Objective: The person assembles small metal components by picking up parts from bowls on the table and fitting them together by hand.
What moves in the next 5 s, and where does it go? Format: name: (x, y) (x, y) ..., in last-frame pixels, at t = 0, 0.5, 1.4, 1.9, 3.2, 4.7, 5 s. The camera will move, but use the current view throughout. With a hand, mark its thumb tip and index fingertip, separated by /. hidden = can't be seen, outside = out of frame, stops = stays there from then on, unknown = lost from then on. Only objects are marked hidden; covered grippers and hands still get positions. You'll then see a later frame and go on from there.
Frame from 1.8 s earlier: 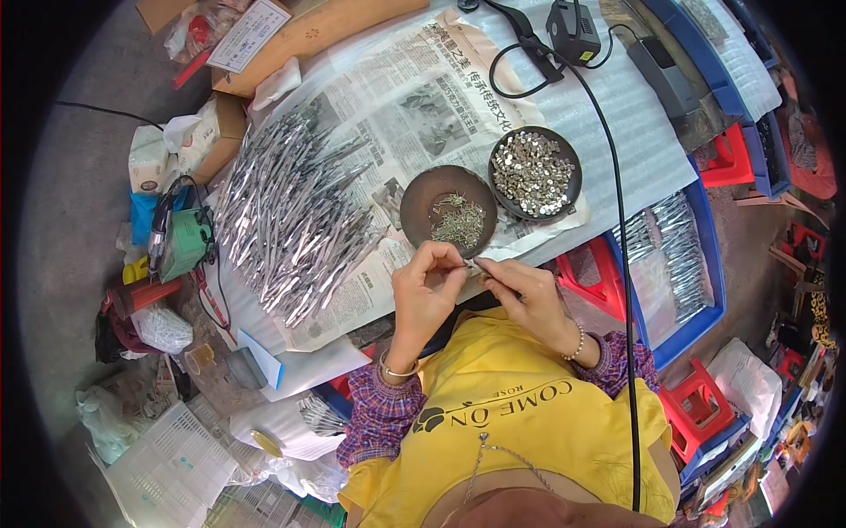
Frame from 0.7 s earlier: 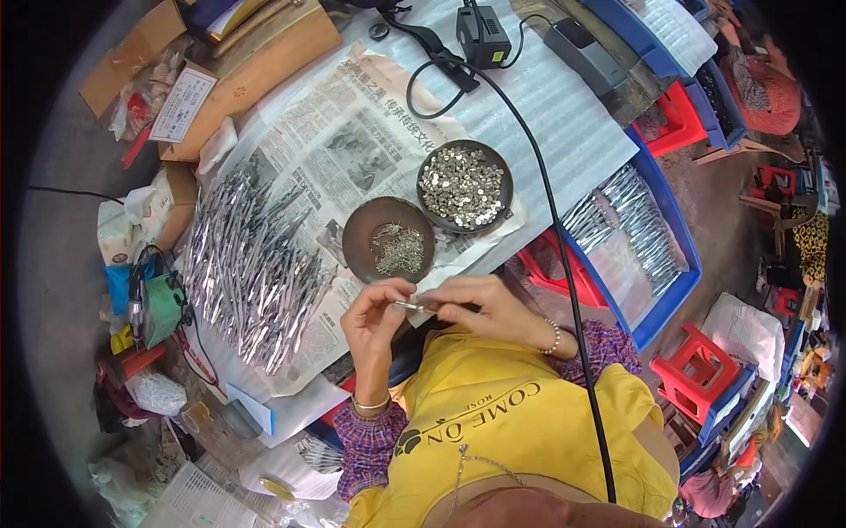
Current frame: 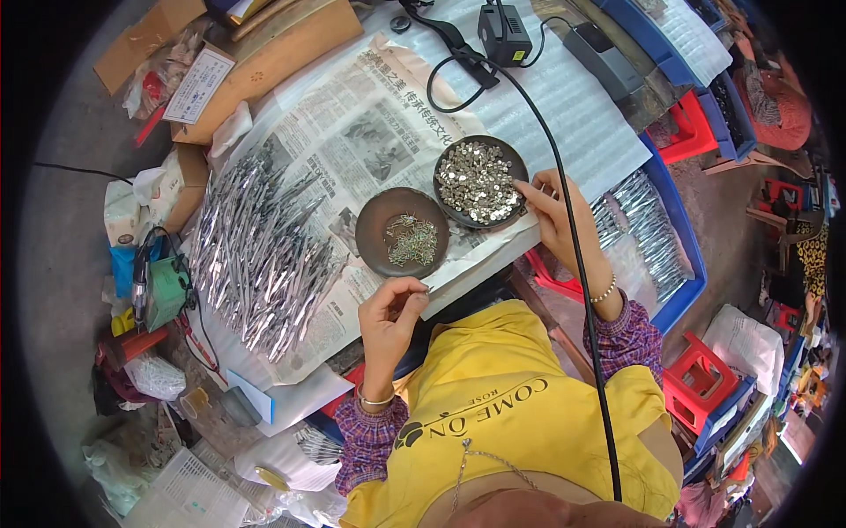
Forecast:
slim silver metal strip: (420, 290) (419, 289) (431, 294) (437, 292) (462, 280) (438, 293) (438, 291)
left hand: (421, 297)/(420, 291) (425, 300)/(421, 283) (425, 306)/(425, 287) (430, 303)/(432, 284) (447, 298)/(449, 281) (430, 305)/(430, 288) (431, 304)/(432, 286)
right hand: (538, 207)/(523, 183) (529, 218)/(525, 203) (442, 296)/(439, 289) (448, 289)/(446, 282) (466, 274)/(464, 269) (449, 282)/(444, 290) (446, 291)/(444, 287)

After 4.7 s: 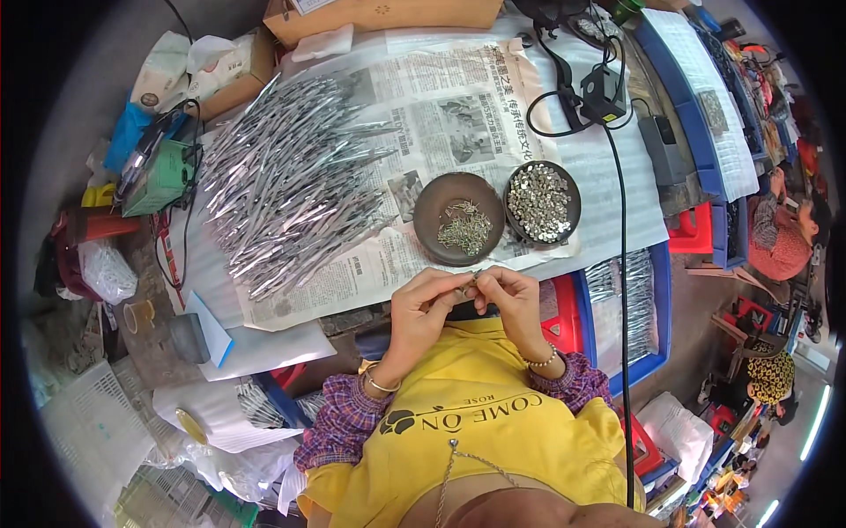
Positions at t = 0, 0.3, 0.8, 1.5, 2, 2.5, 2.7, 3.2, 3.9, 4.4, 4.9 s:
slim silver metal strip: (469, 285) (470, 283) (470, 282) (469, 286) (477, 291) (277, 346) (294, 342) (346, 332) (435, 312) (440, 305) (623, 303)
left hand: (457, 294)/(466, 277) (460, 292)/(470, 276) (458, 292)/(469, 274) (461, 295)/(469, 280) (471, 300)/(478, 286) (285, 340)/(281, 340) (314, 323)/(307, 326) (326, 324)/(324, 322) (428, 311)/(428, 301) (432, 310)/(428, 290) (445, 319)/(449, 306)
right hand: (482, 278)/(472, 284) (476, 286)/(474, 282) (475, 287)/(473, 281) (486, 275)/(482, 265) (492, 291)/(489, 290) (462, 314)/(447, 317) (459, 312)/(447, 315) (456, 314)/(445, 311) (441, 320)/(443, 308) (454, 313)/(448, 305) (637, 303)/(632, 300)

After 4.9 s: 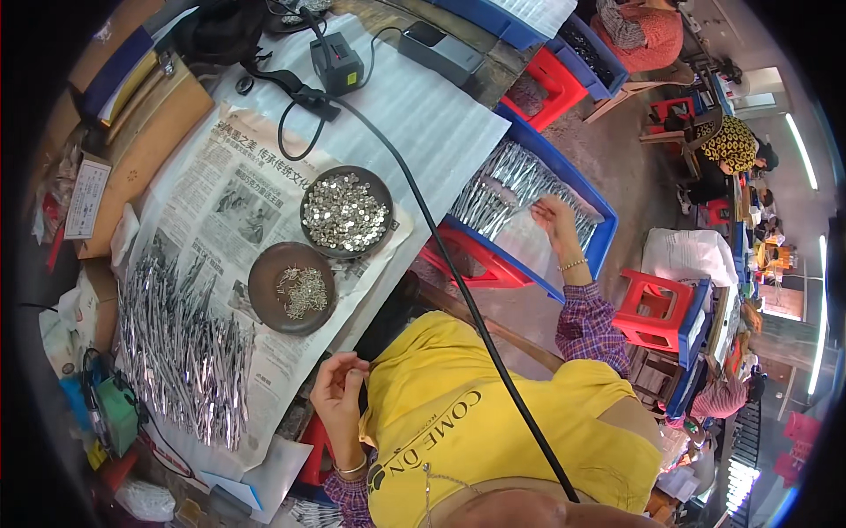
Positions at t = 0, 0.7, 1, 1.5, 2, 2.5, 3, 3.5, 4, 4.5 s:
left hand: (357, 370)/(351, 357) (246, 446)/(246, 419) outside outside (349, 512)/(361, 479) (198, 443)/(189, 440) (188, 427)/(171, 426) (183, 423)/(176, 421) (190, 460)/(184, 458) (290, 488)/(288, 480)
right hand: (541, 197)/(534, 197) (512, 230)/(512, 219) (514, 226)/(511, 219) (522, 211)/(518, 208) (402, 311)/(393, 309) (377, 361)/(364, 359) (374, 367)/(362, 363) (376, 367)/(364, 361) (369, 388)/(354, 383) (345, 375)/(333, 380)

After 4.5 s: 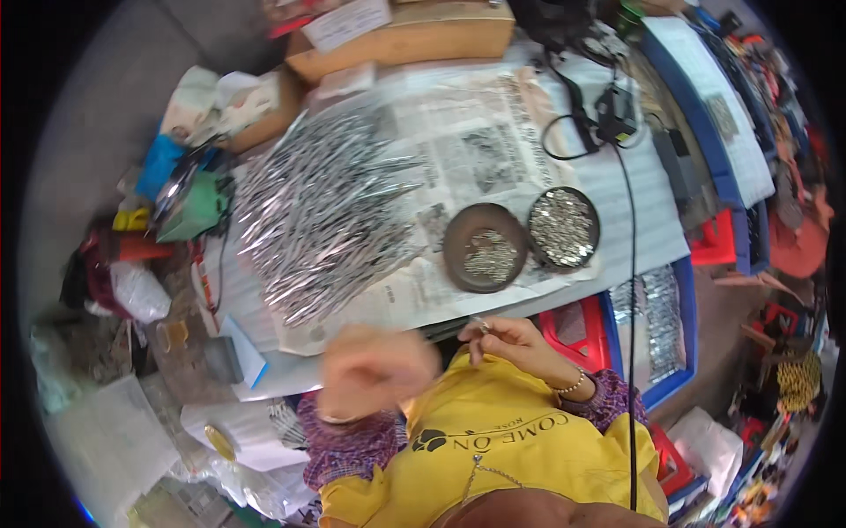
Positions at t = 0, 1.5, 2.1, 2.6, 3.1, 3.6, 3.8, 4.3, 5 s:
slim silver metal strip: (481, 325) (504, 313) (509, 306) (505, 308) (504, 309) (504, 305) (506, 309) (487, 300) (490, 305)
left hand: (405, 404)/(408, 396) (483, 265)/(488, 256) (479, 268)/(481, 261) (494, 299)/(498, 292) (492, 299)/(495, 293) (495, 298)/(493, 286) (499, 303)/(495, 290) (489, 300)/(488, 291) (489, 310)/(489, 301)
right hand: (480, 343)/(461, 339) (512, 327)/(491, 317) (514, 315)/(495, 305) (511, 315)/(490, 305) (510, 315)/(488, 308) (509, 321)/(492, 303) (512, 323)/(497, 305) (537, 306)/(533, 288) (580, 277)/(583, 263)

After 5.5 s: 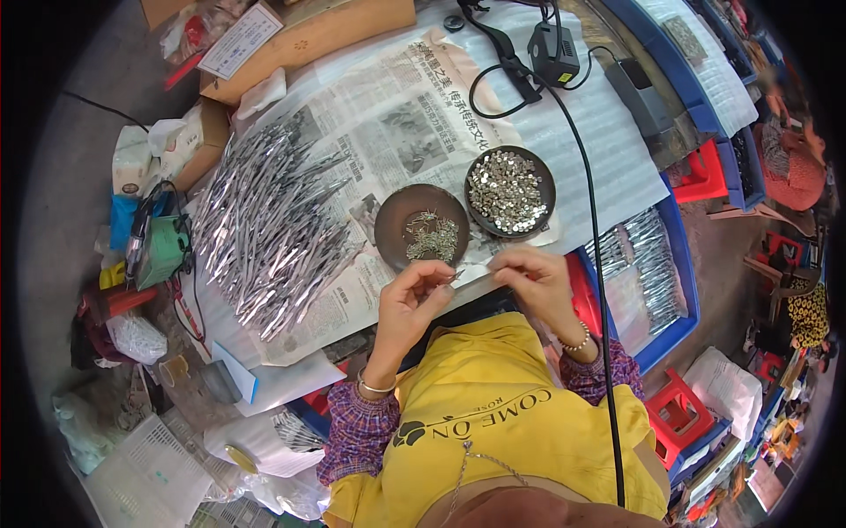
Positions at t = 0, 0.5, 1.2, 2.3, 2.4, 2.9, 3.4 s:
slim silver metal strip: (452, 276) (455, 284) (469, 286) stops
left hand: (449, 291)/(446, 275) (445, 297)/(450, 280) (463, 299)/(468, 282) (455, 294)/(463, 276) stops
right hand: (499, 273)/(496, 265) (467, 284)/(459, 278) (476, 286)/(474, 280) (480, 280)/(472, 282) (479, 282)/(472, 281) (473, 283)/(469, 281) (485, 264)/(481, 259)

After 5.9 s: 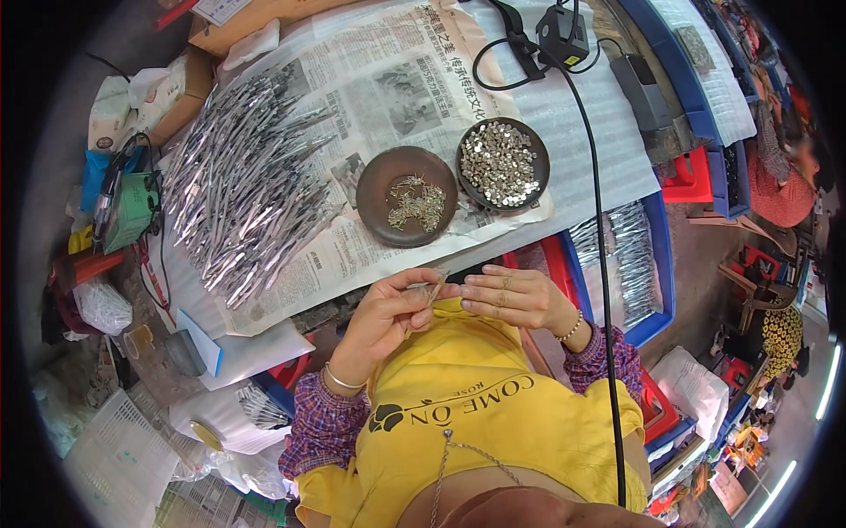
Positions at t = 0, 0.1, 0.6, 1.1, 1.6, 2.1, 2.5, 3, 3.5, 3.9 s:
slim silver metal strip: (435, 290) (440, 294) (456, 311) (434, 286) (434, 289) (441, 300) (439, 291) stops
left hand: (424, 296)/(435, 276) (428, 300)/(441, 284) (442, 315)/(453, 299) (423, 293)/(433, 276) (421, 294)/(434, 276) (431, 304)/(444, 290) (430, 296)/(440, 280) stops
right hand: (489, 308)/(469, 298) (489, 310)/(469, 302) (484, 307)/(469, 293) (488, 308)/(468, 295) (489, 310)/(472, 300) (492, 314)/(475, 302) (505, 284)/(486, 258) (526, 267)/(516, 250) (526, 289)/(515, 268) (526, 284)/(523, 269)

